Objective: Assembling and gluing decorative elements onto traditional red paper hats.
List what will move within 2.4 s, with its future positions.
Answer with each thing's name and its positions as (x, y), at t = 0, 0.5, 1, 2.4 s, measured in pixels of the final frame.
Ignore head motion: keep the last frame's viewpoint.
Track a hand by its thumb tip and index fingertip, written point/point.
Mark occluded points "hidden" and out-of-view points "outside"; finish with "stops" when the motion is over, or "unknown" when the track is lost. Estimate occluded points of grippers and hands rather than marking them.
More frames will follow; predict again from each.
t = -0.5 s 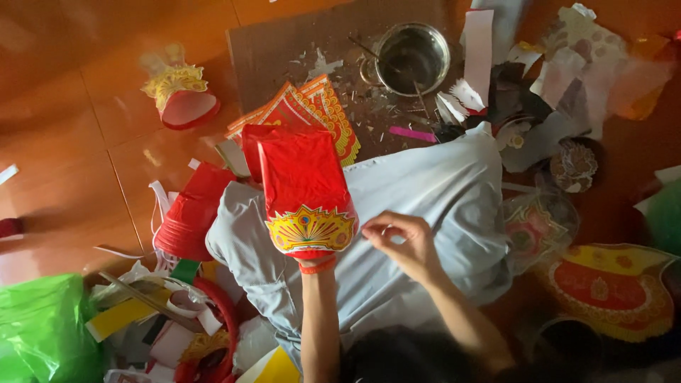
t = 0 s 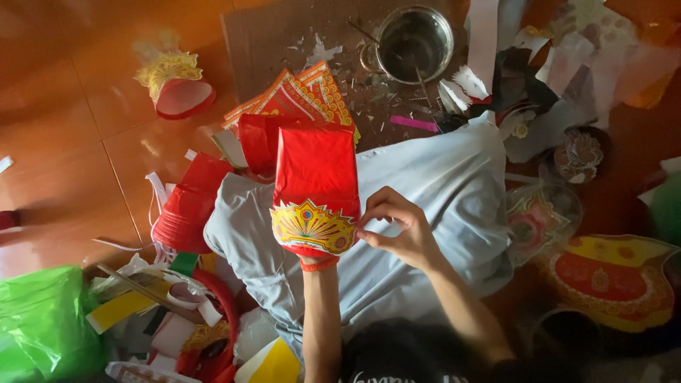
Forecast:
red paper hat with yellow crown ornament: (315, 191) (316, 194) (328, 192) (356, 240)
left hand: (287, 223)/(310, 198) (289, 225)/(311, 201) (285, 226)/(309, 198) (334, 246)/(345, 227)
right hand: (361, 236)/(363, 227) (364, 239)/(364, 227) (367, 242)/(368, 235) (371, 234)/(368, 206)

